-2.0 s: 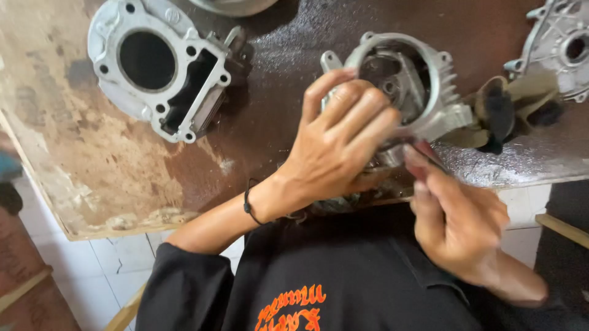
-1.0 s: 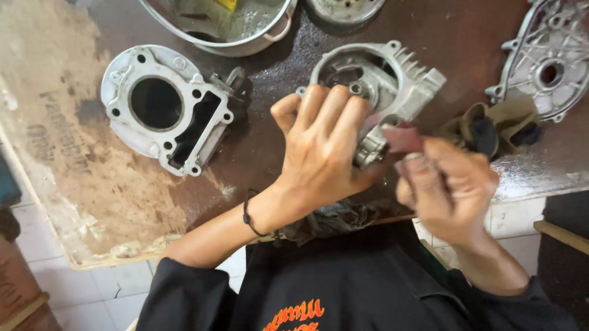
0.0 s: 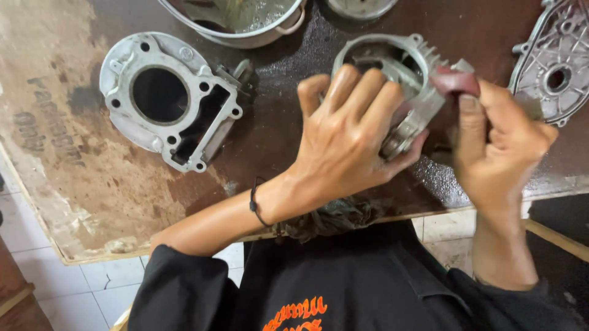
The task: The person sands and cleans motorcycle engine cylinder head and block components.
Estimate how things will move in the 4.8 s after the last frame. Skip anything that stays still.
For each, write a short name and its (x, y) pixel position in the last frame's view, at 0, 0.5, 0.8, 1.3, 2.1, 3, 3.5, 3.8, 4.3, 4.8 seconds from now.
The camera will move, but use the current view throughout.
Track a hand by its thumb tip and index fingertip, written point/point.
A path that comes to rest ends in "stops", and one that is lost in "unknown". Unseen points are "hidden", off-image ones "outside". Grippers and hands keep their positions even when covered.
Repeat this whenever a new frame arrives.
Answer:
silver finned cylinder head: (398, 92) (394, 93) (393, 99) (391, 107) (394, 107) (379, 104) (383, 99) (382, 93) (387, 101) (387, 102)
dark red sandpaper piece: (456, 83) (445, 87) (421, 119) (471, 97) (476, 99) (437, 115) (434, 97) (436, 73) (447, 72) (429, 82)
left hand: (410, 134)/(390, 101) (404, 145)/(389, 113) (409, 159)/(395, 118) (402, 156)/(388, 133) (399, 161)/(384, 137) (387, 153)/(359, 124) (397, 144)/(366, 115) (398, 132)/(365, 91) (391, 154)/(369, 94) (351, 61)/(358, 81)
right hand: (467, 95)/(453, 81) (459, 100)/(447, 87) (438, 141)/(425, 132) (488, 109)/(465, 106) (479, 121)/(464, 96) (447, 135)/(434, 124) (450, 117)/(440, 94) (450, 83)/(435, 76) (458, 86)/(447, 66) (424, 104)/(429, 79)

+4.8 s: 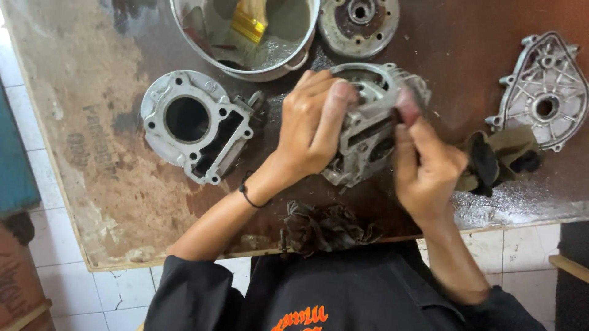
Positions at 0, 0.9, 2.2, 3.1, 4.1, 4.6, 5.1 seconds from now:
silver finned cylinder head: (370, 121) (371, 121) (373, 118) (367, 120) (359, 118) stops
dark red sandpaper piece: (407, 108) (379, 163) (364, 160) (370, 174) (380, 149) (406, 142) (390, 169)
left hand: (338, 88)/(347, 106) (330, 75)/(343, 93) (348, 83)/(333, 114) (374, 102)/(355, 84) (358, 93)/(350, 91) (361, 92)/(351, 85) (357, 89)/(347, 94)
right hand: (405, 125)/(406, 105) (398, 169)/(390, 166) (365, 174)/(361, 170) (373, 180)/(365, 176) (380, 158)/(384, 157) (411, 158)/(411, 154) (391, 167)/(385, 180)

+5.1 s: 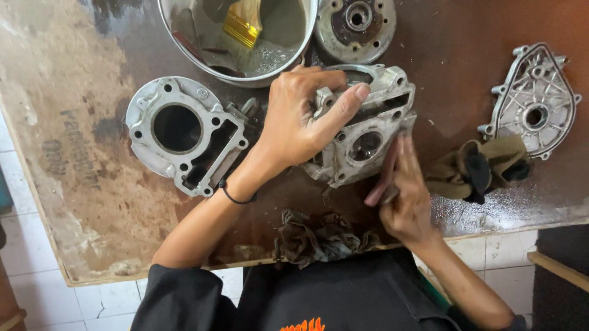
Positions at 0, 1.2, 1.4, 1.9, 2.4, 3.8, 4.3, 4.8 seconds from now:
dark red sandpaper piece: (387, 175) (399, 134) (399, 121) (402, 117) (387, 124) (390, 133) (395, 119) (392, 113)
left hand: (361, 96)/(348, 99) (366, 98)/(357, 98) (362, 98)/(355, 85) (361, 101)/(352, 92) (361, 97)/(348, 105) (354, 93)/(345, 104) stops
right hand: (387, 173)/(382, 185) (393, 140)/(394, 135) (399, 133)/(400, 130) (405, 129)/(407, 125) (396, 133)/(399, 129) (392, 132)/(395, 130) (389, 135)/(391, 136) (388, 138)/(387, 134)

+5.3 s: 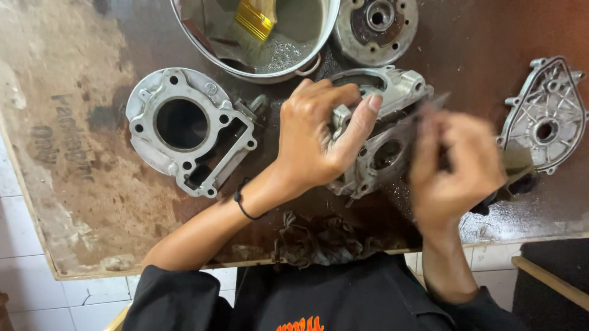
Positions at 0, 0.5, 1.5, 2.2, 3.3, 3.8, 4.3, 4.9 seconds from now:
silver finned cylinder head: (377, 129) (379, 131) (383, 131) (385, 136) (379, 136) (375, 148) (376, 147) (383, 153)
dark red sandpaper piece: (425, 112) (410, 133) (362, 157) (445, 143) (446, 133) (380, 156) (357, 187) (385, 167)
left hand: (375, 106)/(359, 118) (377, 111)/(362, 103) (368, 102)/(353, 107) (361, 107)/(377, 87) (374, 170)/(414, 134) (376, 219)/(351, 136) (357, 208)/(341, 127) (365, 211)/(362, 128)
right hand: (408, 137)/(412, 133) (402, 146)/(405, 140) (390, 158)/(391, 148) (441, 143)/(441, 137) (438, 150)/(438, 135) (393, 162)/(398, 153) (374, 185)/(372, 180) (413, 192)/(395, 177)

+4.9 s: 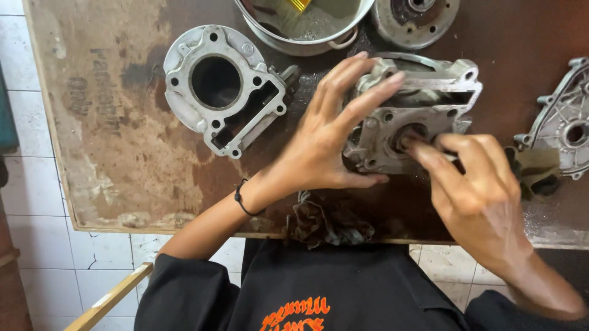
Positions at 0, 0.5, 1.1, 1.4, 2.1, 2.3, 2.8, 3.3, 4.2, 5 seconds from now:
dark red sandpaper piece: (407, 141) (395, 177) (377, 169) (376, 181) (407, 137) (394, 152) (385, 160) (386, 164) (382, 171) (398, 142)
left hand: (384, 180)/(398, 80) (382, 180)/(424, 85) (369, 180)/(419, 88) (362, 178)/(425, 82) (352, 169)/(443, 83) (352, 172)/(441, 81) (351, 165)/(436, 86) (359, 171)/(442, 81) (355, 179)/(435, 86) (354, 172)/(431, 84)
right hand: (433, 169)/(417, 151) (409, 171)/(409, 167) (392, 170)/(397, 164) (414, 172)/(399, 173) (413, 156)/(415, 145) (402, 162)/(404, 157) (401, 154)/(389, 154) (407, 149)/(398, 146) (395, 165)/(392, 161) (413, 146)/(404, 145)

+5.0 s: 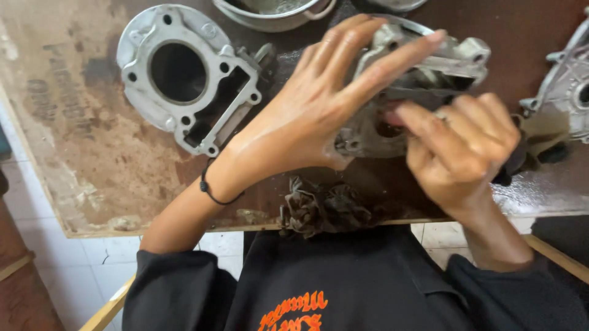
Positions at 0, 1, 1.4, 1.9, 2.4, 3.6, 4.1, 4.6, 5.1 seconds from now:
silver finned cylinder head: (410, 90) (413, 89) (389, 78) (389, 73) (379, 74) (384, 65) (391, 65) (385, 65) (377, 68)
dark red sandpaper piece: (393, 115) (402, 124) (374, 152) (429, 111) (429, 89) (388, 112) (405, 100) (370, 123) (373, 123)
left hand: (346, 154)/(421, 45) (342, 163)/(417, 47) (382, 159)/(364, 38) (368, 155)/(363, 34) (365, 152)/(344, 22) (363, 148)/(344, 12) (360, 157)/(360, 19) (353, 153)/(358, 22) (351, 159)/(347, 23)
right hand: (410, 119)/(400, 119) (419, 143)/(407, 142) (416, 141)/(401, 135) (432, 132)/(431, 112) (419, 121)/(411, 129) (415, 111)/(408, 96) (404, 132)/(391, 128) (383, 132)/(380, 120) (415, 127)/(400, 127)

